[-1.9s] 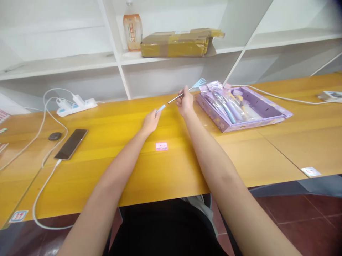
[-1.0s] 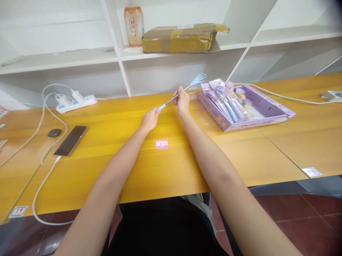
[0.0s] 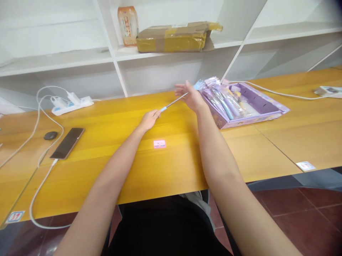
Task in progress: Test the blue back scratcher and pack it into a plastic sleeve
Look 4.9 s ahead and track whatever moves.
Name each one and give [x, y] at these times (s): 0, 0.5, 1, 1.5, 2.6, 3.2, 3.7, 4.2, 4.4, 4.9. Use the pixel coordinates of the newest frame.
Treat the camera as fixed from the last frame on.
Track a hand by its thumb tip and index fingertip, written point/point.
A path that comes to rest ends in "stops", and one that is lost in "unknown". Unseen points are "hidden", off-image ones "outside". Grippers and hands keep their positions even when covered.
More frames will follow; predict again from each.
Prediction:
blue telescopic back scratcher: [177, 100] [176, 101] [174, 104] [172, 106] [170, 107] [158, 101] [147, 96] [148, 94] stops
left hand: [160, 110]/[159, 118] [159, 111]/[158, 119] [159, 111]/[158, 119] [159, 111]/[158, 119] [159, 110]/[158, 118] [148, 107]/[147, 108] [129, 103]/[129, 102] [90, 104]/[89, 104] [88, 101]/[90, 101] [92, 103]/[94, 102]
right hand: [182, 79]/[177, 88] [189, 75]/[179, 86] [181, 82]/[173, 94] [178, 87]/[168, 100] [171, 96]/[160, 102] [165, 100]/[168, 97] [167, 90]/[166, 93] [212, 85]/[211, 87] [209, 84]/[208, 85] [211, 86]/[207, 85]

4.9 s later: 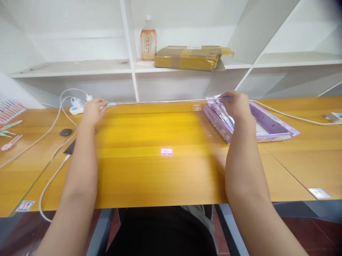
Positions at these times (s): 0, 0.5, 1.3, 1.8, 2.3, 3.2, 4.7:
blue telescopic back scratcher: [161, 102] [165, 102] [157, 108] [169, 98] [174, 99] [169, 98] [158, 111]
left hand: [109, 106]/[111, 105] [140, 110]/[142, 113] [140, 109]/[141, 113] [103, 102]/[104, 107] [112, 105]/[114, 108] [112, 104]/[114, 106] [144, 111]/[144, 116]
right hand: [221, 101]/[218, 100] [191, 97]/[187, 98] [168, 108]/[167, 109] [242, 93]/[238, 93] [237, 98]/[236, 93] [222, 96]/[218, 96] [168, 112]/[168, 112]

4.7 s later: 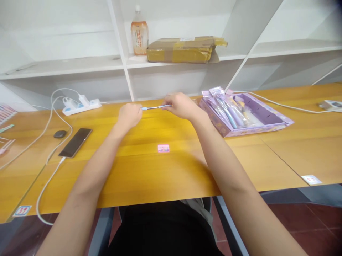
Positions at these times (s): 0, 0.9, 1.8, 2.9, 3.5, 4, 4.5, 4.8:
blue telescopic back scratcher: [152, 108] [167, 93] [167, 93] [151, 119] [151, 119] [148, 110] stops
clear plastic sleeve: [199, 117] [199, 117] [199, 117] [199, 117] [199, 117] [189, 116] [172, 117] [167, 116]
left hand: [138, 109]/[138, 114] [96, 102]/[101, 106] [101, 102]/[106, 107] [141, 119]/[140, 122] [143, 121]/[143, 123] [140, 118]/[142, 112] [146, 118]/[149, 117] [148, 118]/[150, 119]
right hand: [163, 108]/[163, 109] [230, 88]/[230, 84] [233, 86]/[233, 82] [162, 118]/[161, 118] [177, 106]/[176, 109] [189, 111]/[189, 109] [169, 116]/[170, 116] [167, 117]/[170, 116]

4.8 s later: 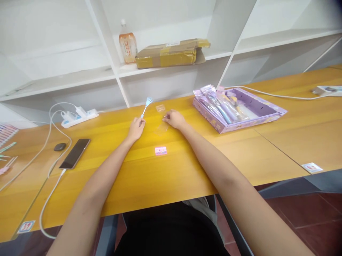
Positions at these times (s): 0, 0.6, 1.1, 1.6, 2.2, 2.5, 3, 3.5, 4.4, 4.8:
blue telescopic back scratcher: [143, 114] [146, 115] [147, 117] [151, 115] [155, 114] [152, 122] [150, 122] [138, 122] [141, 117] [139, 116]
clear plastic sleeve: [162, 119] [157, 111] [145, 110] [147, 126] [134, 120] [126, 120] [129, 117] [117, 119] [115, 116] [126, 114]
left hand: [144, 122]/[146, 124] [137, 112]/[147, 123] [137, 113]/[148, 122] [150, 125]/[149, 126] [132, 113]/[133, 115] [125, 114]/[125, 115] [136, 115]/[137, 116] [119, 116]/[123, 113] [119, 112]/[122, 111] [135, 113]/[136, 113]
right hand: [163, 120]/[165, 118] [166, 97]/[166, 100] [150, 107]/[149, 101] [148, 117]/[148, 115] [156, 115]/[155, 116] [152, 122]/[156, 124] [150, 123]/[152, 124] [150, 126]/[151, 128] [153, 120]/[154, 124] [151, 123]/[152, 124]

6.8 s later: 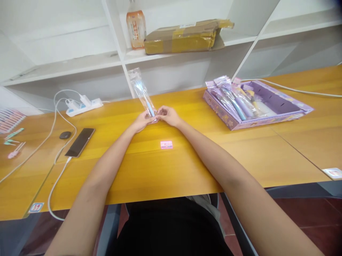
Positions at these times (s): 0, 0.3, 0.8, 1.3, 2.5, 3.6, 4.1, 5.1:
blue telescopic back scratcher: [146, 100] [146, 101] [148, 99] [143, 156] [155, 196] [159, 203] stops
clear plastic sleeve: [143, 95] [144, 97] [145, 96] [140, 152] [156, 194] [160, 201] stops
small pink label card: [167, 144] [167, 144] [167, 144] [167, 144] [154, 141] [155, 145] [154, 145] [154, 152]
left hand: [157, 119]/[156, 112] [157, 119]/[156, 114] [157, 120]/[156, 109] [135, 124]/[136, 124] [150, 144]/[149, 142] [154, 150]/[155, 142] [153, 148]/[154, 139] [151, 145]/[152, 140]
right hand: [155, 117]/[158, 114] [154, 117]/[157, 113] [152, 118]/[158, 117] [150, 174]/[155, 172] [155, 143]/[158, 139] [157, 148]/[156, 142] [153, 144]/[155, 141] [152, 148]/[153, 142]

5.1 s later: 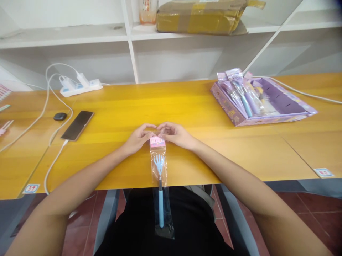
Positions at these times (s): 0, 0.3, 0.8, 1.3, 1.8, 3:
left hand: [156, 133]/[156, 129] [157, 135]/[157, 128] [158, 141]/[160, 139] [157, 148]/[160, 128] [158, 149]/[156, 139] [159, 151]/[157, 140]
right hand: [157, 137]/[157, 131] [158, 134]/[158, 131] [159, 132]/[159, 129] [161, 128]/[161, 130] [158, 138]/[161, 140] [158, 152]/[159, 146]

